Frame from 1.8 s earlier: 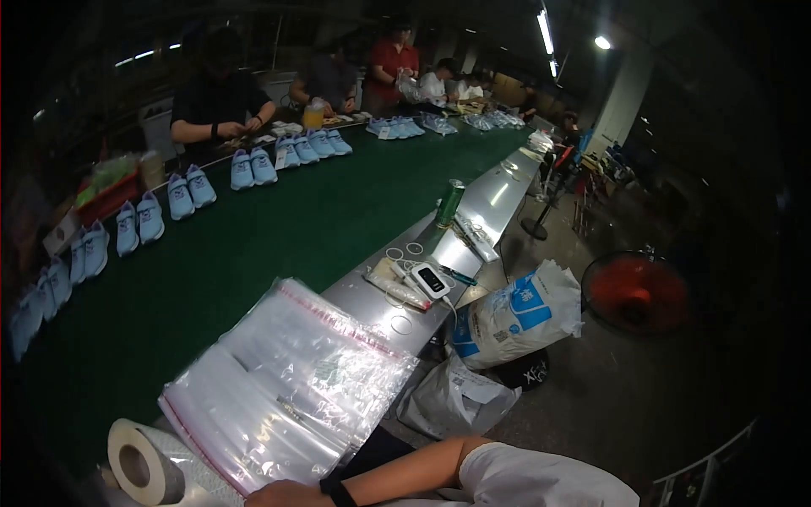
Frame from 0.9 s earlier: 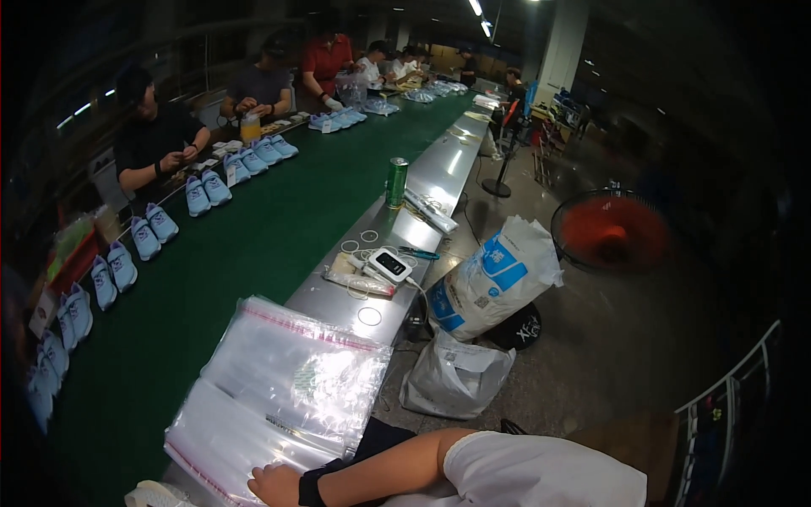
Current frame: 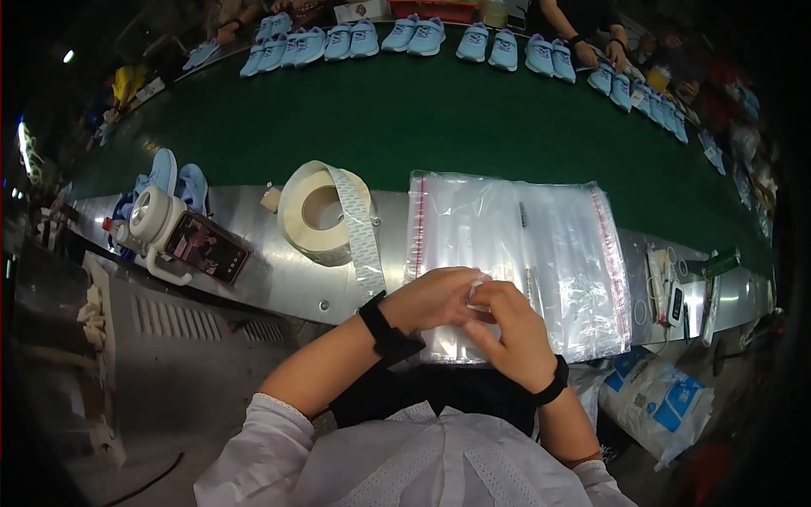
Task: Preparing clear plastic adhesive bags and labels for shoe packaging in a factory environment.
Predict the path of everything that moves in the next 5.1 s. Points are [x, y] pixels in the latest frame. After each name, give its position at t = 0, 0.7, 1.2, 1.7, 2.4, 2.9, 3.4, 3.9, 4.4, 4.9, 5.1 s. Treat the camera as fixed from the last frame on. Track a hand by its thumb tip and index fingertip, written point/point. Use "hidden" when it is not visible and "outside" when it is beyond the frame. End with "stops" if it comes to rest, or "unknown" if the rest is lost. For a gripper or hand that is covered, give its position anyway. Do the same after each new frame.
clear plastic bag: [471, 260] [584, 257] [575, 267] stops
small white label: hidden hidden hidden hidden hidden [398, 377] [383, 357] [438, 333] [456, 268] [474, 283] [473, 287]
left hand: [473, 275]/[487, 282] [358, 312]/[358, 294] [415, 285]/[419, 284] [366, 250]/[348, 221] [339, 289]/[325, 261] [387, 367]/[388, 365] [390, 361]/[387, 352] [417, 330]/[427, 310] [444, 256]/[456, 257] [472, 259]/[479, 274] [435, 283]/[440, 280]
right hand: [473, 323]/[478, 305] [612, 317]/[618, 324] [441, 318]/[439, 314] [445, 296]/[433, 310] [415, 377]/[422, 387] [407, 368]/[408, 373] [399, 362]/[399, 357] [438, 313]/[464, 311] [477, 313]/[478, 314] [468, 347]/[475, 311] [460, 331]/[465, 305]

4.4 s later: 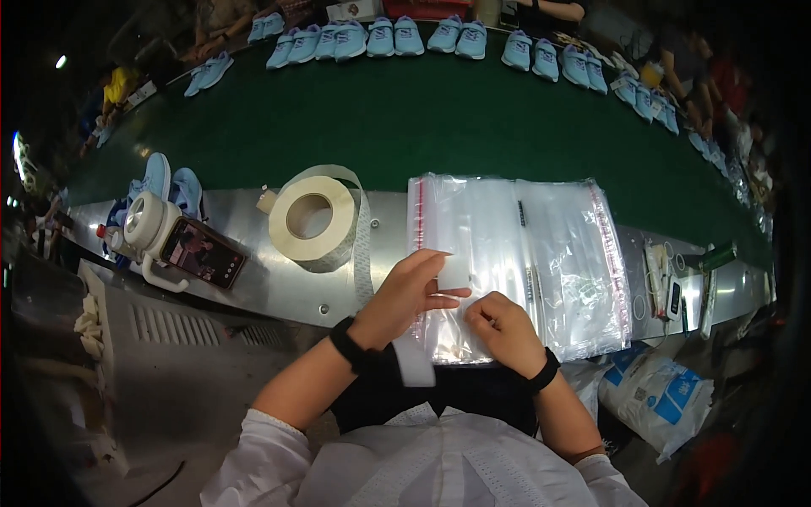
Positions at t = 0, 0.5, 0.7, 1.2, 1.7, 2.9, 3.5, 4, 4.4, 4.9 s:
clear plastic bag: [471, 264] [465, 255] [472, 261] [571, 262] [572, 267] [572, 267] [572, 267] [572, 267] hidden hidden
clear plastic bag: hidden hidden hidden [461, 268] [461, 268] [465, 262] [465, 258] [470, 265] [570, 253] [573, 267]
small white label: [452, 273] [471, 286] [470, 292] hidden hidden hidden hidden hidden hidden hidden
small white label: hidden hidden hidden hidden [407, 357] hidden [480, 288] hidden hidden hidden
left hand: [440, 262]/[452, 261] [469, 263]/[475, 277] [433, 290]/[437, 285] [384, 332]/[385, 328] [376, 320]/[391, 325] [443, 371]/[427, 341] [485, 269]/[486, 286] [394, 320]/[407, 333] [332, 316]/[340, 313] [384, 357]/[385, 360]
right hand: [475, 317]/[476, 317] [467, 352]/[474, 316] [459, 336]/[462, 310] [604, 322]/[596, 338] [445, 355]/[442, 348] [448, 309]/[469, 305] [484, 316]/[491, 305] [464, 315]/[463, 307] [618, 309]/[617, 311] [511, 310]/[527, 287]

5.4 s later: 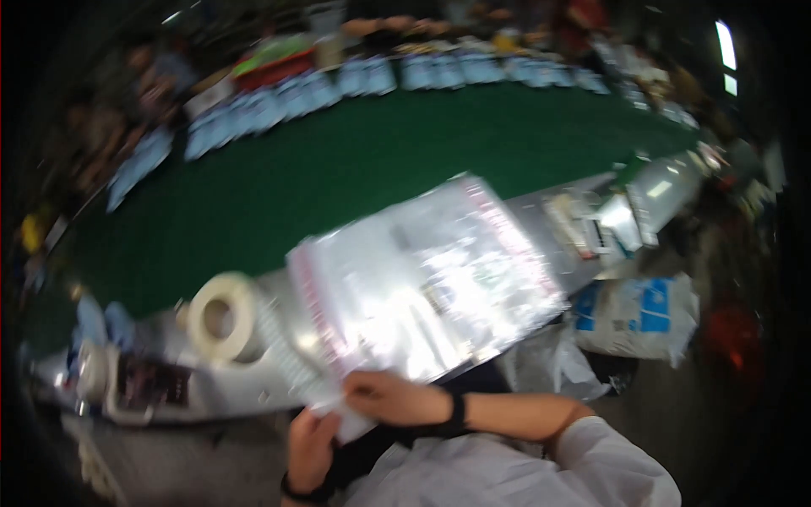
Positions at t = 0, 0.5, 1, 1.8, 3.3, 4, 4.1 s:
small white label: hidden [411, 421] [363, 424] [376, 423] [406, 406] [381, 328] [393, 323]
left hand: [335, 417]/[342, 410] [262, 362]/[266, 353] [369, 427]/[362, 410] [370, 421]/[352, 396] [388, 401]/[374, 379] [369, 306]/[378, 310] [384, 308]/[388, 315]
right hand: [347, 401]/[348, 400] [417, 407]/[422, 406] [375, 412]/[372, 409] [369, 409]/[365, 404] [384, 358]/[398, 341] [417, 334]/[415, 334] [412, 340]/[411, 338]

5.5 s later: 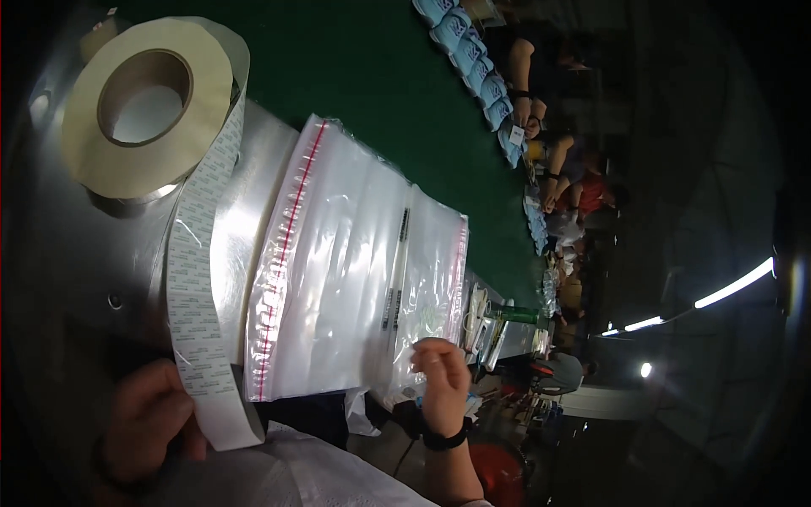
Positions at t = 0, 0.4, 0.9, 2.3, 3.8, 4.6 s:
roll of printed labels: [147, 108] [139, 116] [145, 110] [130, 107] [139, 95] [135, 124]
clear plastic bag: [329, 266] [329, 266] [329, 266] [332, 263] [429, 297] [429, 297]
small white label: [231, 425] [259, 410] [209, 399] hidden hidden hidden
left hand: [179, 396]/[191, 401] [231, 405]/[228, 383] [214, 400]/[215, 386] [341, 283]/[341, 282] [234, 428]/[233, 394] [240, 452]/[249, 435]
right hand: [429, 357]/[418, 352] [279, 398]/[270, 392] [232, 398]/[231, 391] [385, 345]/[383, 336] [272, 403]/[261, 389] [276, 440]/[276, 436]

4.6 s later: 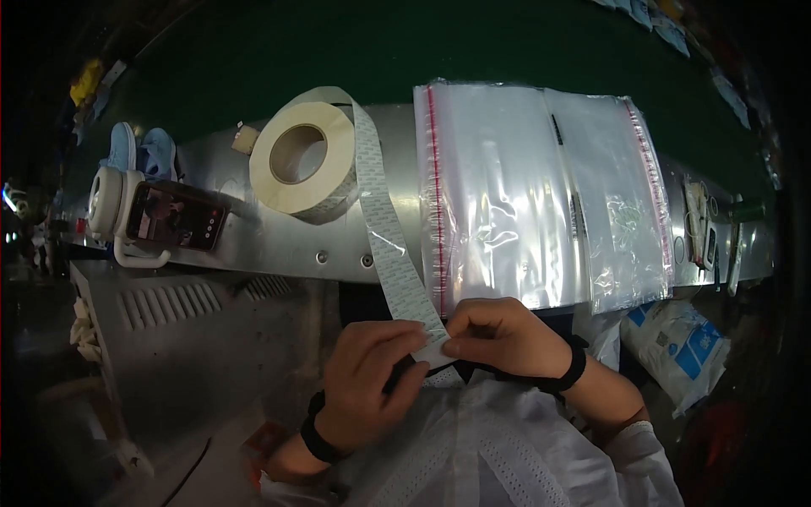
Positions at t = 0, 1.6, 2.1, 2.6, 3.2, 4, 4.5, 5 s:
clear plastic bag: [497, 196] [520, 198] [501, 193] [508, 196] [496, 180] [496, 182] [609, 200] [619, 200]
small white label: [433, 354] [443, 364] hidden hidden [509, 233] hidden hidden hidden
left hand: [409, 355]/[410, 332] [446, 363]/[406, 247] [255, 503]/[143, 450] outside/[109, 485] [492, 225]/[516, 231] [419, 244]/[457, 244] [408, 314]/[417, 304] [407, 288]/[423, 283]
right hand: [449, 350]/[453, 349] [536, 267]/[541, 268] [521, 273]/[527, 272] [525, 273]/[528, 271] [515, 266]/[515, 265] [481, 300]/[487, 258] [659, 280]/[676, 267] [453, 316]/[450, 306]

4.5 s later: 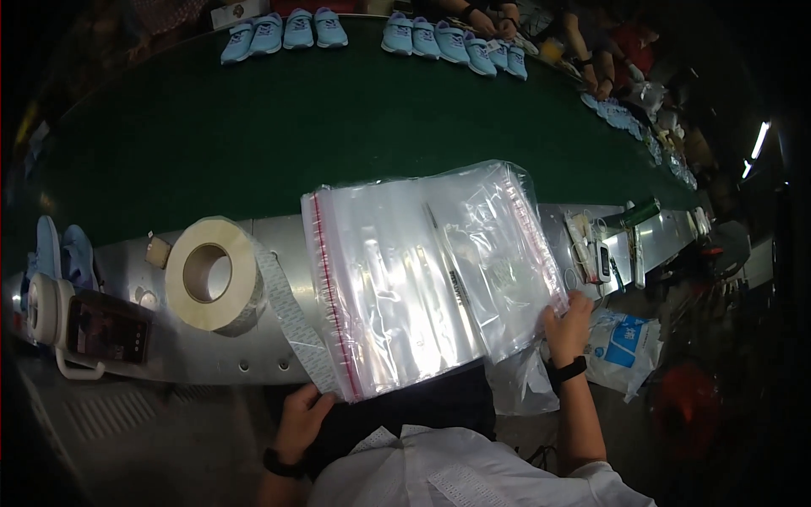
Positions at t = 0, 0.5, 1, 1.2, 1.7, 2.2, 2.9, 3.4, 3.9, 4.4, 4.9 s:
clear plastic bag: [387, 289] [387, 289] [387, 289] [387, 289] [387, 289] [387, 289] [392, 276] [398, 277] [507, 251] [496, 267] [496, 267]
small white label: hidden [360, 411] [361, 419] [362, 421] [344, 425] [318, 398] [398, 284] [411, 309] hidden hidden hidden
small white label: hidden hidden hidden hidden hidden hidden hidden hidden hidden [354, 423] [372, 400]
left hand: [332, 396]/[337, 386] [324, 379]/[337, 371] [281, 391]/[284, 369] [355, 416]/[348, 395] [364, 427]/[342, 407] [302, 401]/[298, 382] [377, 277]/[394, 274] [367, 309]/[388, 311] [340, 396]/[340, 375] [326, 398]/[331, 390] [327, 386]/[285, 366]
right hand: [559, 309]/[573, 293] [368, 395]/[364, 386] [400, 416]/[403, 417] [365, 405]/[364, 403] [362, 416]/[357, 413] [375, 418]/[379, 414] [426, 325]/[424, 331] [400, 375]/[399, 342] [560, 301]/[566, 292] [357, 415]/[353, 403] [384, 391]/[383, 390]

